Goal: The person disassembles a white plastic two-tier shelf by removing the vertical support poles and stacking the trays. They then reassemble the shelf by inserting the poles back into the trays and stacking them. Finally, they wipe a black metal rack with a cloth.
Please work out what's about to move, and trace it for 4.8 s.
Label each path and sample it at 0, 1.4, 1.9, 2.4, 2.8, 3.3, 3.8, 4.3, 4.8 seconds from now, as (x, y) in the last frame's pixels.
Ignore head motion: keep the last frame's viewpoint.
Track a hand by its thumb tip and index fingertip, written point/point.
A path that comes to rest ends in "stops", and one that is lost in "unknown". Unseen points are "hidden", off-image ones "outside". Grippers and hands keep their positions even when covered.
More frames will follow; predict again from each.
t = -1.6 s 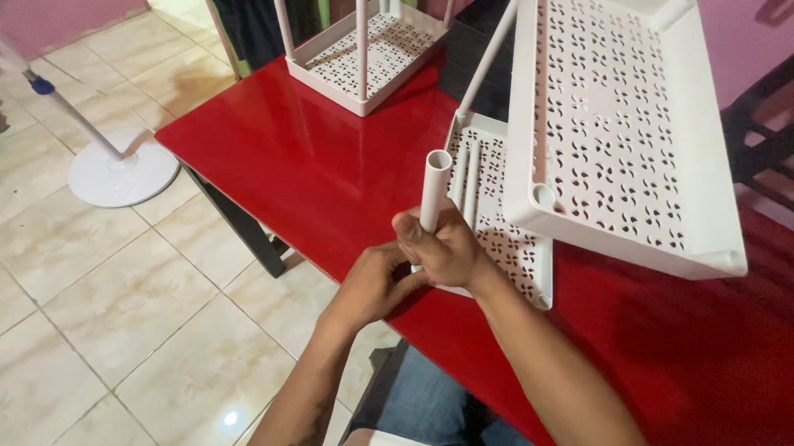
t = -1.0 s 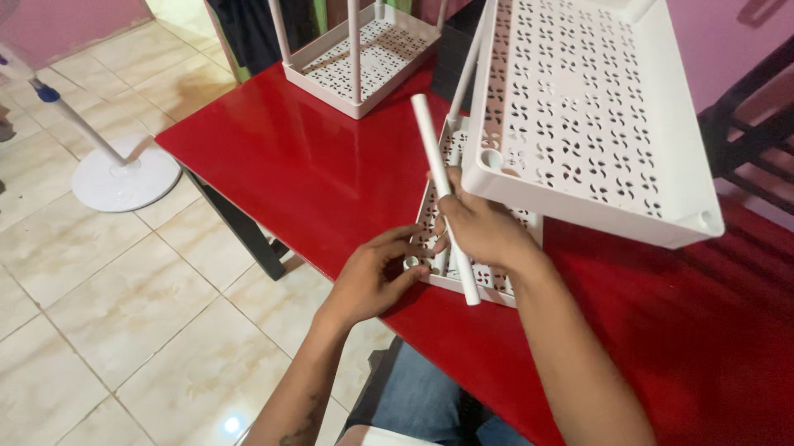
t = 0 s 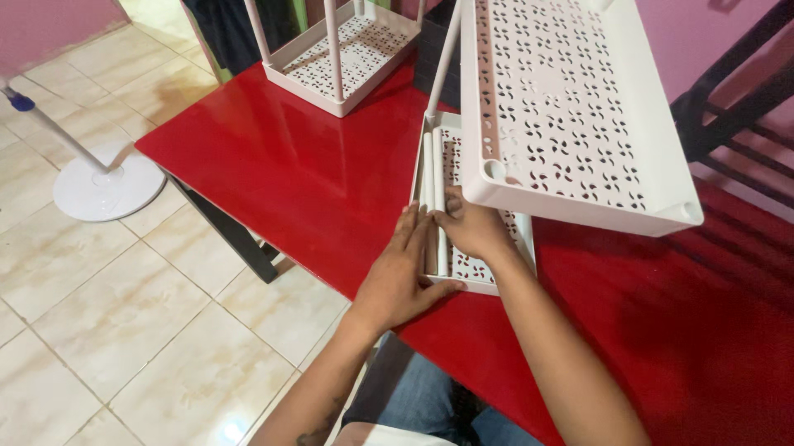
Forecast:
white perforated tray: (571, 97) (606, 87) (618, 102) (617, 102) (581, 97) (609, 193) (735, 367) outside outside
white perforated tray: (474, 223) (514, 203) (477, 212) (477, 212) (477, 212) (447, 221) (528, 245) (549, 258) (549, 258)
white plastic pole: (440, 204) (475, 224) hidden hidden hidden hidden hidden hidden hidden
white plastic pole: (444, 62) (444, 62) (444, 62) (444, 62) (444, 62) (444, 62) (484, 180) (555, 216) (665, 287)
left hand: (461, 288)/(426, 212) (427, 207)/(402, 167) (430, 65)/(434, 44) (418, 91)/(438, 96) (408, 88)/(425, 79) (403, 211)/(412, 199) (441, 247)/(420, 238) (455, 240)/(453, 215) (507, 258)/(505, 232)
right hand: (434, 215)/(439, 192) (501, 288)/(500, 248) (500, 203)/(519, 170) (448, 110)/(490, 108) (436, 100)/(476, 95) (489, 236)/(518, 232) (601, 369)/(622, 365) (639, 393)/(657, 392) (664, 403)/(678, 396)

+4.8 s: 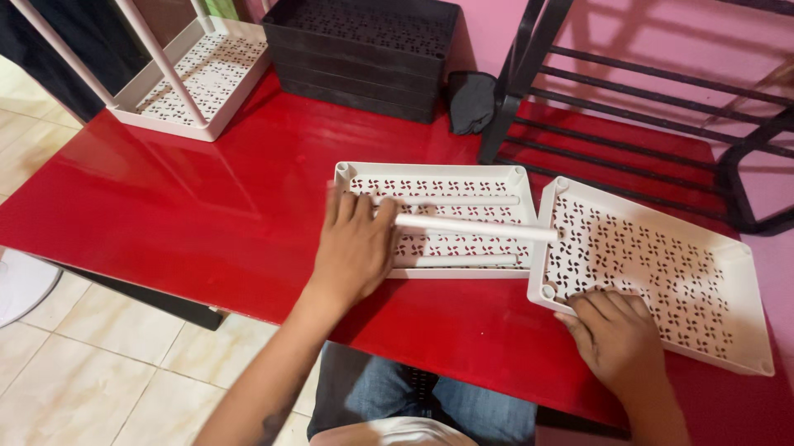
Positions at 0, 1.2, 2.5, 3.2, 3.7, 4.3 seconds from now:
white perforated tray: (651, 273) (641, 271) (436, 210) (423, 210) stops
bunch of white plastic poles: (447, 258) (446, 237) (272, 200) (262, 207) (264, 203) (441, 210)
left hand: (395, 231)/(386, 208) (424, 272)/(438, 204) (274, 243)/(272, 226) (271, 254)/(273, 245) (269, 250)/(256, 231) (440, 222)/(439, 200)
right hand: (562, 315)/(572, 305) (554, 314)/(564, 306) (350, 266)/(328, 244) (310, 254)/(310, 240) (456, 256)/(457, 230) (513, 282)/(523, 256)

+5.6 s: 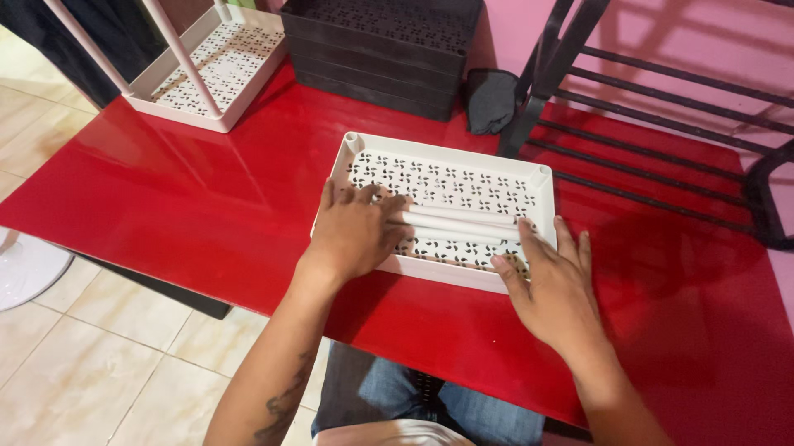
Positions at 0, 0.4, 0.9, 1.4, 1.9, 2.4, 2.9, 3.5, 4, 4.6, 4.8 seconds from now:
white perforated tray: (440, 208) (440, 208) (440, 208) (433, 201) (437, 208) (386, 180) (376, 42) (386, 3) (383, 2) outside outside
white perforated tray: (428, 275) (428, 275) (428, 275) (408, 264) (418, 267) (357, 233) (321, 92) (345, 31) (343, 26) (342, 21) (345, 19)
bunch of white plastic poles: (434, 224) (434, 227) outside stops
left hand: (408, 233)/(401, 200) (432, 249)/(415, 190) (365, 226)/(325, 169) (311, 211)/(313, 185) (328, 217)/(324, 185) (278, 201)/(267, 158) (220, 45)/(204, 4) outside (266, 30)/outside (258, 21)/outside (259, 20)/outside
right hand: (498, 259)/(519, 223) (486, 265)/(509, 218) (493, 260)/(510, 226) (469, 237)/(504, 207) (540, 230)/(531, 210) (457, 228)/(472, 183) (441, 138)/(462, 60) (441, 44)/(463, 7) (440, 56)/(458, 30) (430, 72)/(474, 27) (433, 76)/(483, 35)

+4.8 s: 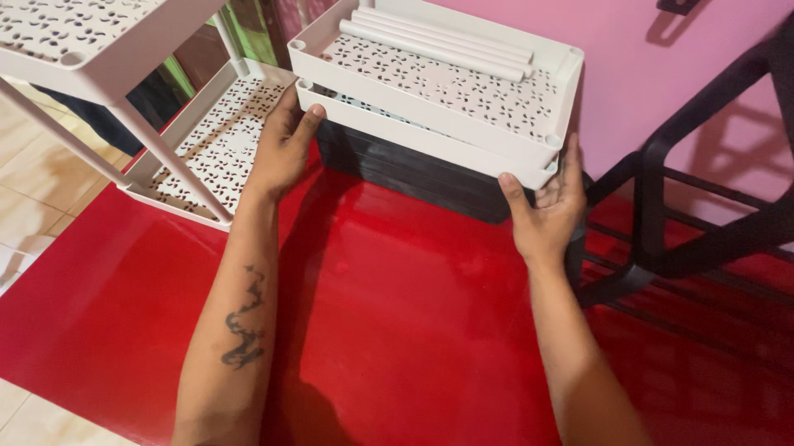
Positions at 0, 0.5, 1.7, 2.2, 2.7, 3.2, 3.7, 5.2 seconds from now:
white perforated tray: (440, 74) (442, 71) (449, 83) (444, 74) (437, 76) (440, 71) (444, 75) (468, 89)
white perforated tray: (422, 136) (428, 136) (437, 143) (433, 139) (431, 138) (435, 135) (439, 136) (438, 144)
left hand: (321, 108)/(321, 78) (330, 111)/(333, 88) (333, 112)/(305, 59) (336, 104)/(337, 75) (341, 109)/(341, 89) (347, 122)/(338, 79) (340, 94)/(306, 45) (342, 120)/(293, 67)
right hand: (503, 174)/(559, 132) (510, 172)/(540, 142) (536, 172)/(586, 143) (538, 175)/(576, 142) (538, 166)/(577, 144) (537, 169)/(586, 137) (551, 153)/(571, 132) (500, 175)/(565, 154)

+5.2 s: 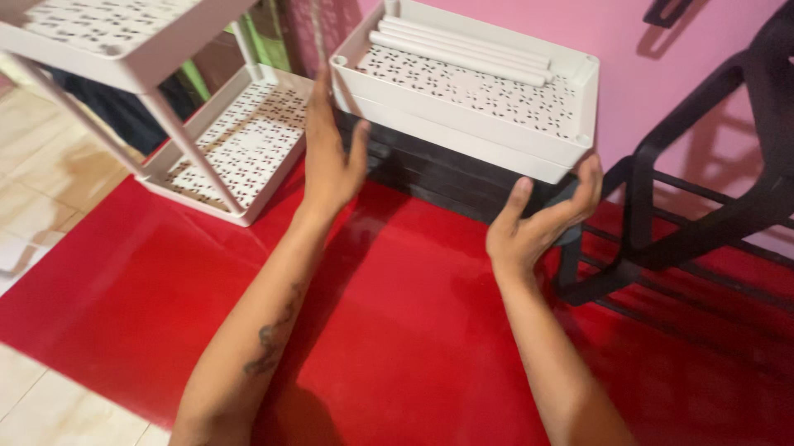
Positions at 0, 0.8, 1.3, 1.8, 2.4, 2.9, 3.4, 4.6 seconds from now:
white perforated tray: (105, 25) (182, 39) (335, 144) (471, 166) (495, 241) outside outside outside
white tray with four upright poles: (236, 144) (266, 174) (358, 272) (432, 279) (388, 317) (424, 388) (410, 415) (496, 432)
left hand: (364, 120)/(320, 67) (294, 246)/(280, 218) (438, 334)/(424, 281) outside (288, 186)/(282, 167) (333, 244)/(338, 219) (334, 246)/(339, 222) outside/(782, 362)
right hand: (518, 178)/(582, 159) (363, 282)/(365, 255) (443, 289)/(443, 268) (555, 282)/(551, 267) (398, 386)/(417, 355) (337, 262)/(375, 254) (340, 262)/(381, 253) (762, 411)/(708, 333)

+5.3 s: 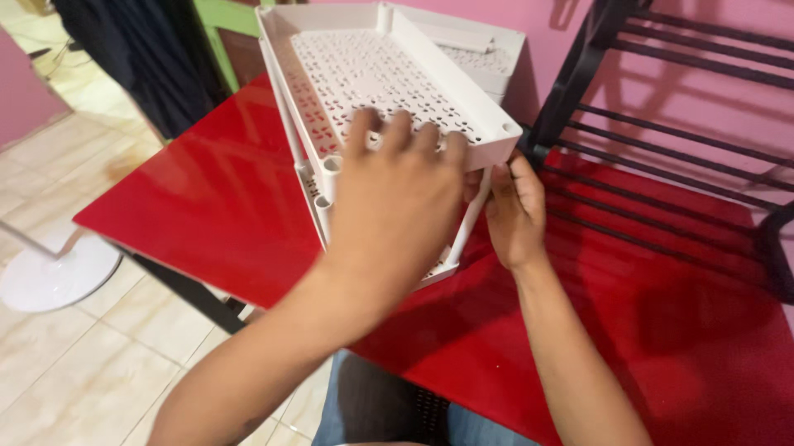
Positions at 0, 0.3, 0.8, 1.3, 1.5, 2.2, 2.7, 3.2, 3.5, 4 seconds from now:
white perforated tray: (378, 93) (363, 106) (323, 78) (271, 74) (261, 83) (300, 41) outside (381, 18) (419, 36) (433, 38)
white tray with four upright poles: (372, 235) (351, 239) (331, 243) (322, 203) (292, 220) (313, 225) (296, 241) stops
left hand: (447, 181)/(441, 152) (478, 161)/(462, 154) (386, 164)/(345, 144) (320, 144)/(317, 97) (417, 115)/(401, 55) (462, 85)/(436, 58) (463, 56)/(470, 17) (446, 85)/(463, 54) outside (325, 55)/(308, 13)
right hand: (503, 166)/(487, 147) (469, 177)/(463, 157) (365, 207)/(374, 165) (450, 95)/(457, 78) (441, 109)/(429, 93) (447, 143)/(427, 131) (490, 73)/(531, 13) (473, 82)/(497, 51) (489, 90)/(512, 65) (524, 85)/(549, 55)

